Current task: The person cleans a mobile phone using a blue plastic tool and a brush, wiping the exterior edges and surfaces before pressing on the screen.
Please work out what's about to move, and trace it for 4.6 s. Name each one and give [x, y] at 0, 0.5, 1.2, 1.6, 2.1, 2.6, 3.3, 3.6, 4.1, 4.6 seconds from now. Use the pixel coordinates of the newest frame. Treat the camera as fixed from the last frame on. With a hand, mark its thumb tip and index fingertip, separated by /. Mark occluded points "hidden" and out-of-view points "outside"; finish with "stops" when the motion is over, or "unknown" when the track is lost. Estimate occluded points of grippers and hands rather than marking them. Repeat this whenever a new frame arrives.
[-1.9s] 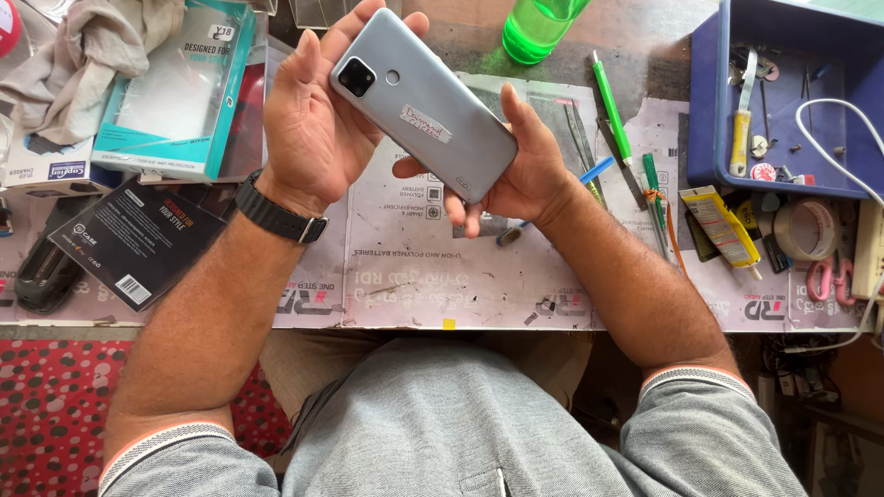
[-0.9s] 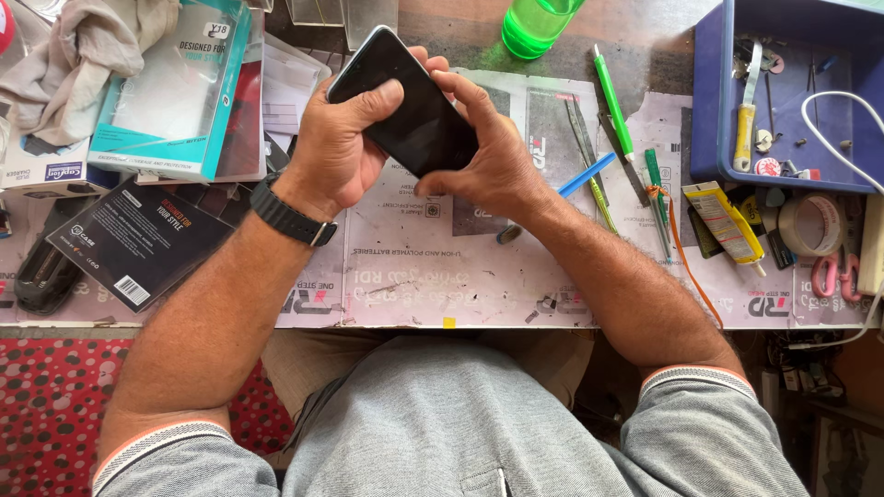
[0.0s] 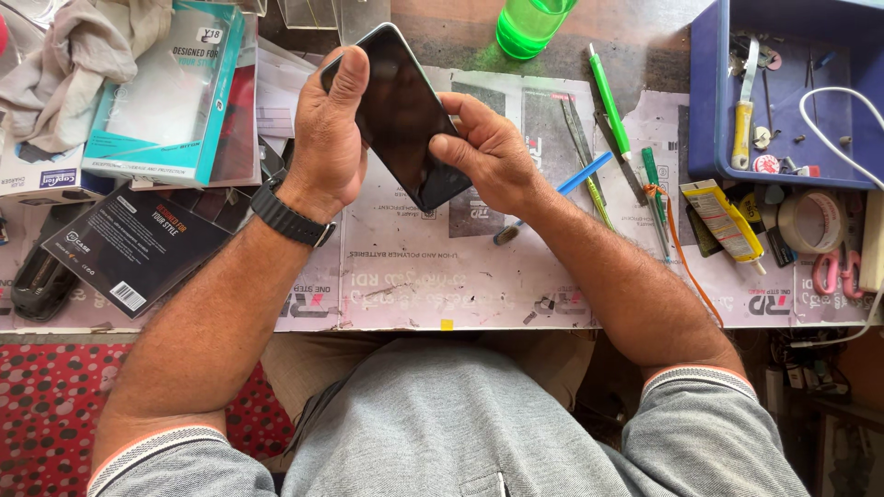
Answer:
silver-blue smartphone: [399, 117] [409, 132] [413, 132] [412, 135] [412, 137] [415, 140] [413, 148] [413, 151] stops
left hand: [347, 54]/[377, 74] [377, 75]/[393, 90] [383, 84]/[393, 95] [388, 86]/[394, 93] [385, 89]/[391, 98] [388, 93]/[388, 107] [372, 88]/[389, 108] [376, 87]/[388, 117] [373, 93]/[385, 119] [372, 95]/[382, 123]
right hand: [436, 141]/[423, 101] [434, 130]/[422, 125] [436, 127]/[426, 126] [435, 132]/[425, 133] [435, 133]/[425, 135] [437, 137]/[425, 138] [434, 144]/[425, 142] stops

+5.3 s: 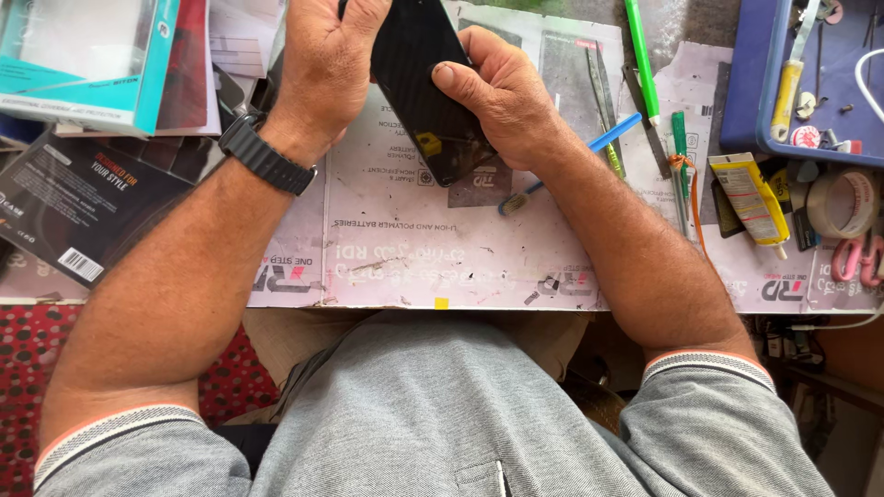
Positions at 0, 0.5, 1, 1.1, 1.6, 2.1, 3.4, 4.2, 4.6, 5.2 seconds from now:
silver-blue smartphone: [421, 80] [421, 78] [423, 70] [429, 73] [414, 84] [439, 121] [401, 6] outside [418, 18] [460, 48]
left hand: outside/[389, 24] outside/[386, 24] outside/[373, 11] outside/[373, 1] outside/[348, 26] [648, 115]/[630, 49] outside outside outside [418, 30]/outside
right hand: [440, 71]/[430, 63] [439, 71]/[431, 66] [437, 68]/[432, 65] [432, 67]/[429, 71] [446, 67]/[425, 76] [445, 54]/[435, 64] [374, 117]/outside [310, 140]/outside [458, 107]/[465, 71] [492, 100]/[512, 58]

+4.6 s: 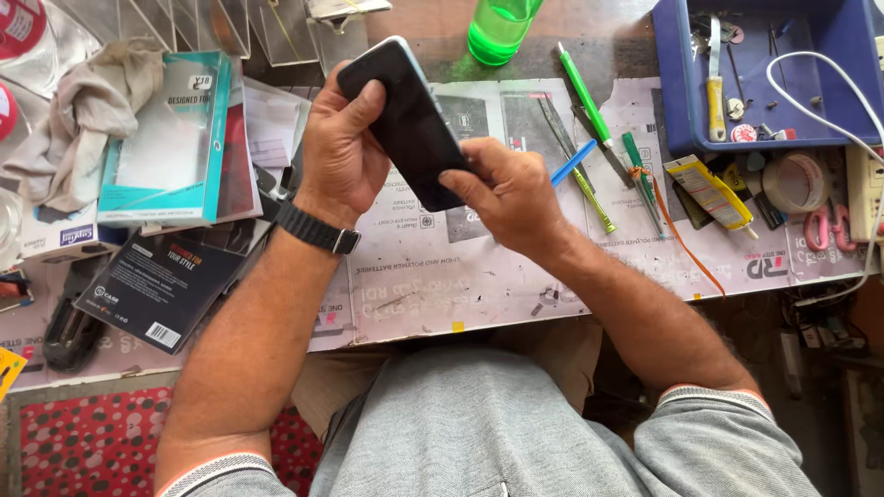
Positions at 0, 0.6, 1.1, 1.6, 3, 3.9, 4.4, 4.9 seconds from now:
silver-blue smartphone: [406, 124] [443, 137] [436, 149] [449, 151] [442, 135] [449, 156] [464, 183] [428, 155]
blue toothbrush: [558, 175] [558, 175] [558, 175] [558, 175] [558, 175] [558, 175] [558, 175] [536, 172]
left hand: [373, 83]/[377, 74] [407, 133]/[409, 106] [407, 133]/[408, 113] [398, 107]/[427, 63] [369, 82]/[394, 85] [419, 109]/[423, 124] [482, 190]/[484, 121] [450, 158]/[470, 122]
right hand: [446, 178]/[446, 152] [469, 168]/[476, 138] [457, 189]/[454, 142] [467, 147]/[443, 154] [493, 186]/[468, 96] [452, 220]/[467, 175] [451, 215]/[472, 175] [501, 206]/[487, 196]

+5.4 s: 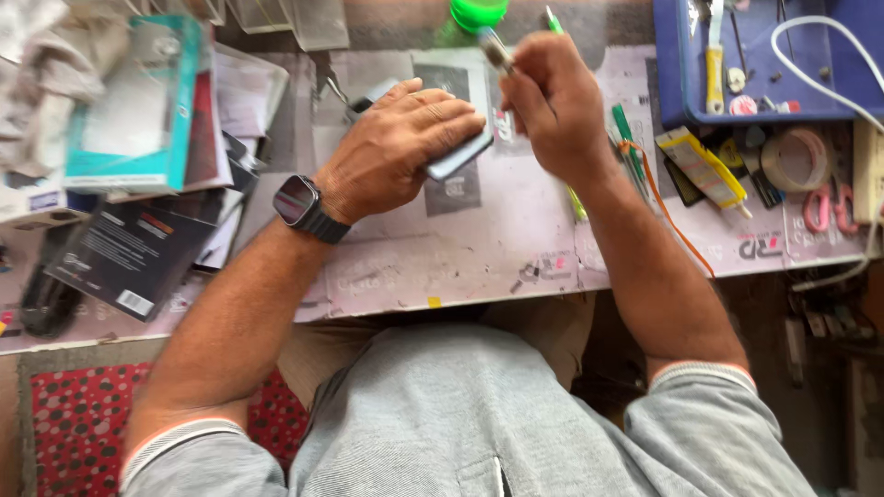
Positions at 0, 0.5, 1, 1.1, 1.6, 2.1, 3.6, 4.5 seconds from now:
silver-blue smartphone: [425, 133] [438, 194] [438, 194] [438, 194] [438, 194] [438, 194] [427, 144] [419, 108]
blue toothbrush: [525, 86] [498, 130] [544, 162] [544, 162] [544, 162] [544, 162] [540, 43] outside
left hand: [449, 147]/[480, 118] [377, 158]/[453, 84] [398, 32]/outside [397, 31]/outside outside [558, 267]/[573, 178] [400, 168]/[466, 128] outside
right hand: [509, 79]/[517, 64] [458, 122]/[463, 64] [459, 19]/outside [426, 28]/outside [404, 132]/[372, 25] [353, 42]/[350, 34] [510, 33]/[513, 8] outside

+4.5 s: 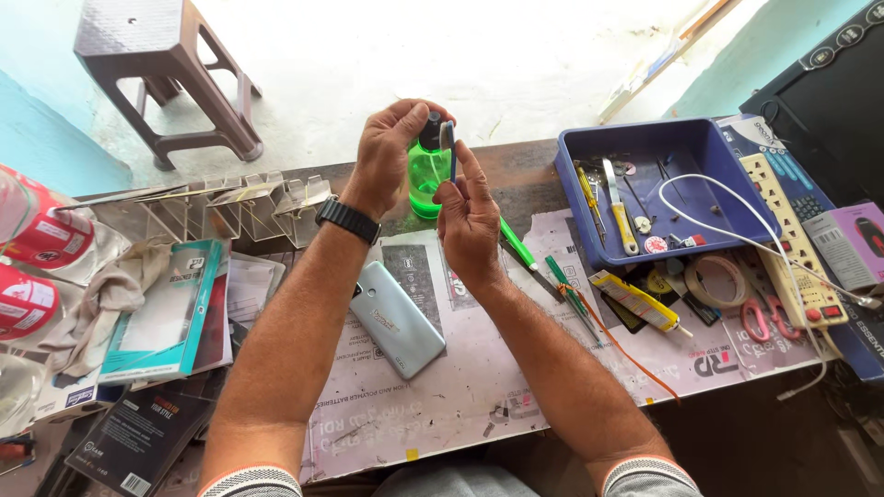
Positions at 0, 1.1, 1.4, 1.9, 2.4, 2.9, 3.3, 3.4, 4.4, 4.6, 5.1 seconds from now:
blue toothbrush: [452, 166] [459, 233] [469, 242] [465, 239] [476, 237] [472, 239] [461, 243] [462, 242] [466, 248] [463, 242] [423, 265]
left hand: [423, 105]/[443, 116] [383, 93]/[403, 85] [398, 134]/[400, 103] [432, 115]/[444, 135] [432, 110]/[445, 129] [431, 107]/[442, 122] [434, 104]/[445, 125] [436, 105]/[445, 125] [421, 100]/[444, 126] [396, 90]/[442, 103] [367, 308]/[394, 286]
right hand: [443, 187]/[460, 144] [452, 186]/[449, 150] [462, 188]/[454, 155] [439, 193]/[448, 163] [446, 186]/[459, 156] [444, 185]/[457, 153] [438, 192]/[449, 158] [439, 191]/[451, 158] [450, 196]/[460, 162] [454, 192]/[459, 161] [433, 217]/[431, 229]

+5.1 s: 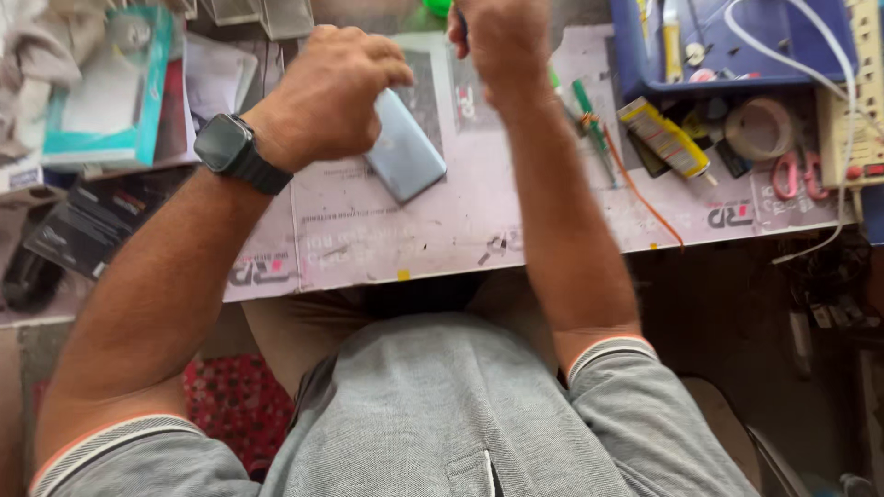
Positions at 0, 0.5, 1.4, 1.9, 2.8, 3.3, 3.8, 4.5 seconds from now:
silver-blue smartphone: [396, 138] [373, 133] [375, 90] [368, 104] stops
blue toothbrush: [457, 17] [450, 51] [461, 83] [436, 77] [428, 93] [432, 68] stops
left hand: [370, 112]/[403, 86] [379, 140]/[403, 124] [365, 119]/[369, 35] [371, 122]/[374, 33] [373, 116]/[380, 32] stops
right hand: outside/[454, 11] [450, 66]/[446, 58] [461, 100]/[448, 58] [438, 86]/[421, 60] [424, 95]/[406, 72] [430, 84]/[414, 59] stops

